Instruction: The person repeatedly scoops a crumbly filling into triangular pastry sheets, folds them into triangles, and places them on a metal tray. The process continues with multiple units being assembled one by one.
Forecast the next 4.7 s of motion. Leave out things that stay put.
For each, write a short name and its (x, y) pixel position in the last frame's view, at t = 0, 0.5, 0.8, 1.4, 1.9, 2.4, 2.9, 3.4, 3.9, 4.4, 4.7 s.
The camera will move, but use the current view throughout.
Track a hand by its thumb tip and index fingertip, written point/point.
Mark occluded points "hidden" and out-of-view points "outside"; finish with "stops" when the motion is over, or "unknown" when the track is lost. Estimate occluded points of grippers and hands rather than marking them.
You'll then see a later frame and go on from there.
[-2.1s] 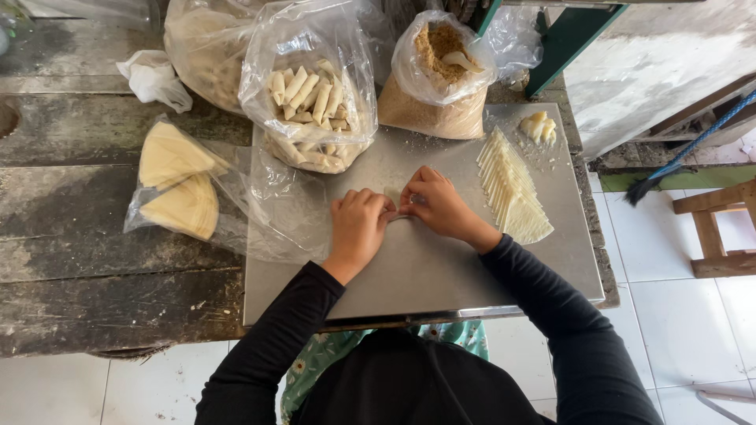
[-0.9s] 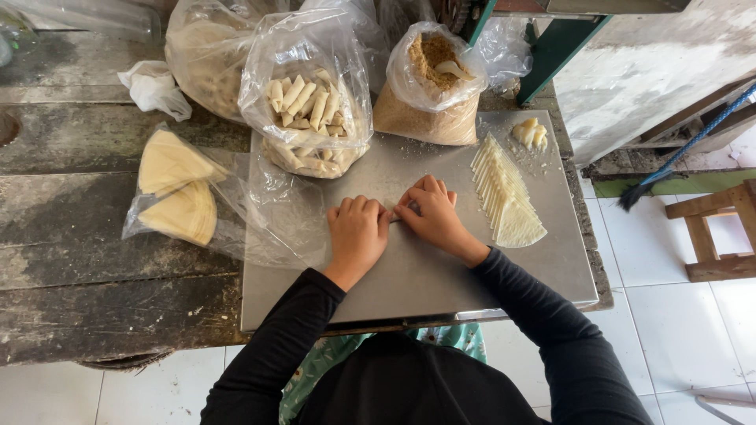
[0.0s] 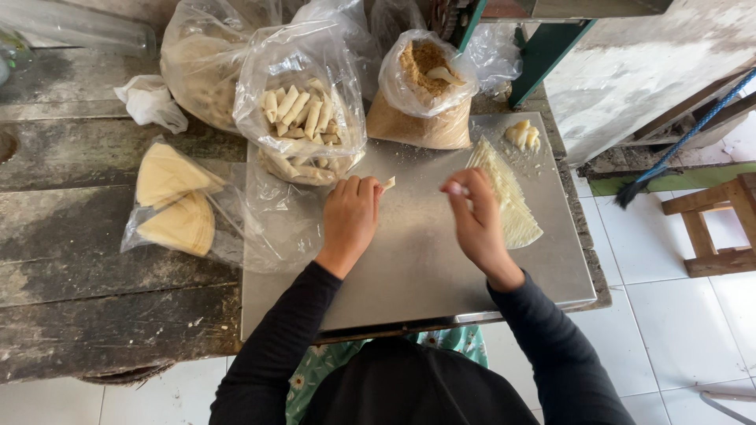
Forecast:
triangular pastry sheet: (385, 184) (328, 98) hidden hidden hidden hidden hidden hidden hidden hidden hidden
triangular pastry sheet: hidden (523, 223) (521, 219) (523, 221) (516, 193) (435, 222) stops
small plastic spoon: (439, 74) (439, 74) (439, 74) (439, 74) (439, 74) (439, 74) (431, 65) (447, 63) (486, 97) (451, 222) (446, 236)
left hand: (385, 187)/(376, 186) (337, 104)/(320, 88) (485, 233)/(492, 226) (524, 215)/(525, 204) (431, 198)/(425, 185) (417, 230)/(402, 220) (421, 230)/(413, 218) (414, 223)/(411, 216) stops
right hand: (451, 187)/(449, 193) (521, 245)/(525, 234) (504, 242)/(507, 237) (528, 217)/(541, 205) (506, 184)/(505, 181) (481, 120)/(481, 102) (441, 68)/(438, 53) (476, 38)/(463, 40) (534, 86)/(518, 86) (485, 223)/(474, 218) (472, 251)/(464, 241)

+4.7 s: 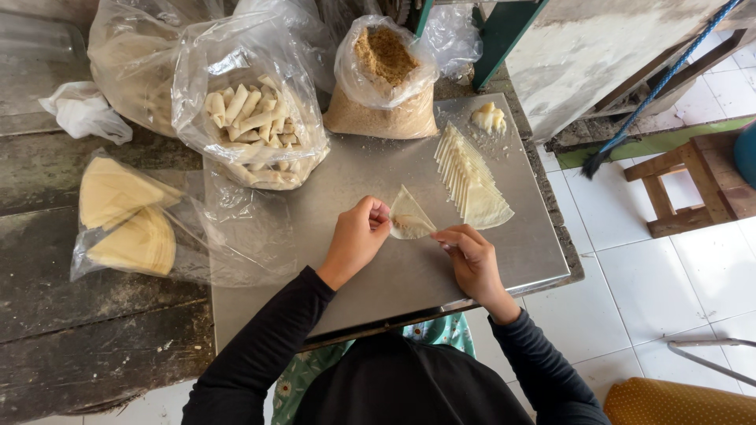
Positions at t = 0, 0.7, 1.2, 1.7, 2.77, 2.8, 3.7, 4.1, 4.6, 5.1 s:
small plastic spoon: (419, 229) (443, 191) (396, 56) stops
left hand: (388, 223)/(385, 214) (393, 217)/(387, 213) (394, 223)/(393, 217) (400, 228)/(397, 226) (393, 229)/(398, 227) (393, 229)/(398, 227) (394, 216)/(394, 218) (401, 216)/(393, 216) stops
right hand: (445, 244)/(436, 235) (475, 207)/(469, 200) (424, 127)/(441, 93) (429, 228)/(437, 223) (413, 231)/(412, 216) (413, 231)/(411, 216) (409, 217)/(412, 213) (414, 217)/(415, 212) (414, 221)/(414, 213) (413, 216)/(412, 207)

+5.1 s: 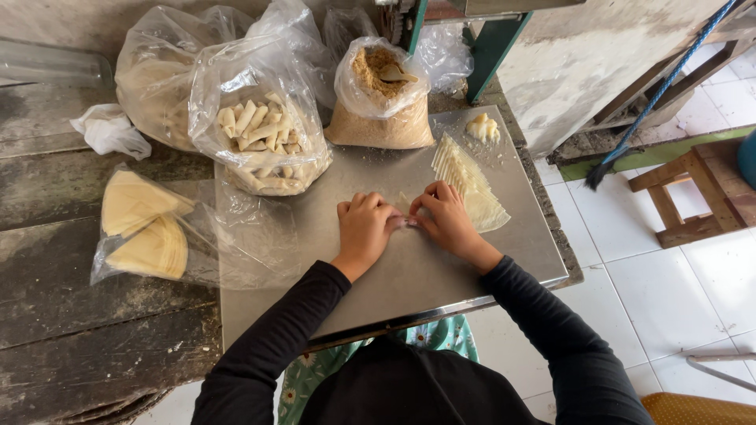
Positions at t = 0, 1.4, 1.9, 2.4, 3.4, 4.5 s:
triangular pastry sheet: (404, 217) (397, 153) hidden hidden hidden hidden
triangular pastry sheet: hidden hidden (483, 205) (487, 206) (410, 207) (410, 207)
small plastic spoon: (395, 73) (395, 73) (395, 73) (395, 73) (395, 73) (378, 60)
left hand: (405, 223)/(398, 219) (394, 163)/(384, 159) (451, 215)/(458, 211) (477, 215)/(478, 205) (391, 221)/(377, 213) (396, 214)/(389, 214)
right hand: (415, 219)/(414, 210) (479, 178)/(482, 175) (492, 213)/(491, 206) (493, 219)/(493, 212) (433, 94)/(441, 85) (386, 44)/(385, 45)

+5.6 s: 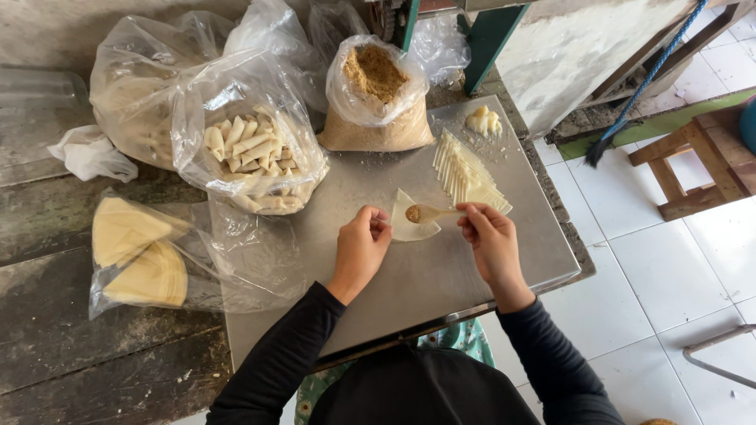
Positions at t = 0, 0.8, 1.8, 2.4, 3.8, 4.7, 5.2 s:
small plastic spoon: (430, 214) (417, 232) (380, 79) stops
left hand: (390, 229)/(383, 218) (393, 231)/(386, 216) (396, 231)/(393, 218) (403, 234)/(399, 219) (401, 224)/(399, 225) stops
right hand: (473, 208)/(460, 205) (446, 268)/(438, 256) (438, 139)/(440, 123) (432, 229)/(437, 227) (411, 229)/(414, 222) stops

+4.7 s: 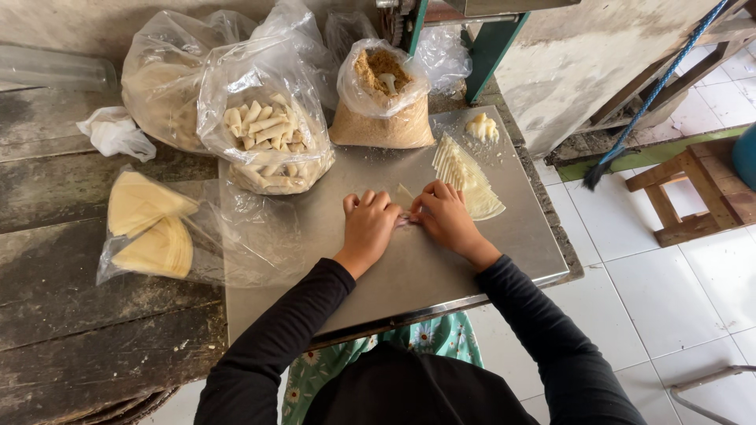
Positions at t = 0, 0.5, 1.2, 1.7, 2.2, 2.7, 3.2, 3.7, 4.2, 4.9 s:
triangular pastry sheet: (405, 214) (405, 208) (407, 207) (407, 187) hidden hidden hidden hidden hidden hidden
triangular pastry sheet: hidden hidden hidden hidden hidden hidden hidden (485, 190) (484, 194) (493, 168)
left hand: (404, 216)/(397, 217) (400, 212)/(398, 212) (400, 204)/(391, 194) (409, 191)/(399, 185) (280, 98)/(272, 74) (464, 205)/(469, 202) (473, 219)/(475, 193) (468, 221)/(471, 214) (469, 209)/(472, 206) (457, 220)/(464, 210)
right hand: (414, 218)/(417, 212) (413, 213)/(414, 206) (413, 197)/(421, 185) (431, 149)/(439, 143) (511, 180)/(513, 174) (482, 217)/(484, 203) (494, 180)/(494, 175) (482, 209)/(482, 201) (483, 217)/(487, 199) (500, 155)/(496, 155)

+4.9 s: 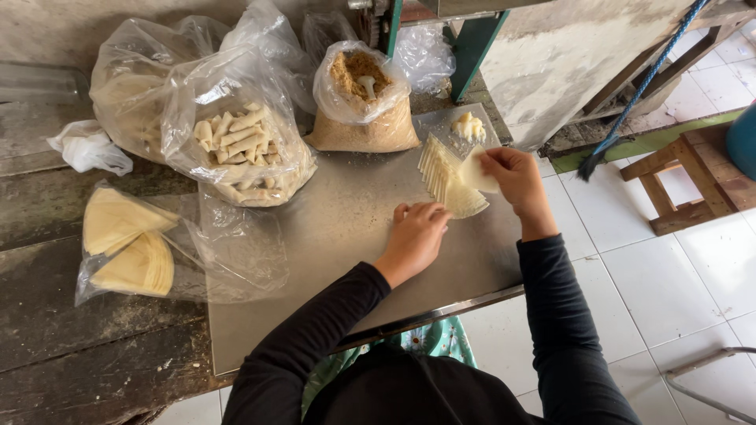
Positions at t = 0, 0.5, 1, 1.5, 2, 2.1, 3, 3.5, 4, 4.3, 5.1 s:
triangular pastry sheet: (476, 171) (396, 207) (396, 207) (396, 207) (396, 207) (396, 207) (395, 209) (397, 210) (393, 209) (394, 207) (391, 202)
small plastic spoon: (367, 85) (367, 85) (365, 80) (364, 68) (386, 64) (386, 67) (398, 217) (402, 216) (352, 70) stops
left hand: (440, 227)/(446, 216) (385, 214)/(374, 202) (381, 219)/(369, 215) (386, 220)/(371, 216) (383, 214)/(375, 214) (381, 214)/(374, 210) (377, 215)/(370, 205) (379, 213)/(371, 204) (384, 213)/(376, 206) (385, 213)/(381, 212) (383, 219)/(386, 212)
right hand: (483, 158)/(479, 159) (393, 133)/(392, 128) (364, 101)/(356, 87) (362, 52)/(364, 48) (419, 39)/(407, 50) (424, 41)/(409, 50) (423, 229)/(420, 220) (435, 231)/(434, 223) (390, 102)/(401, 75) (412, 192)/(417, 188) (401, 214)/(404, 203)

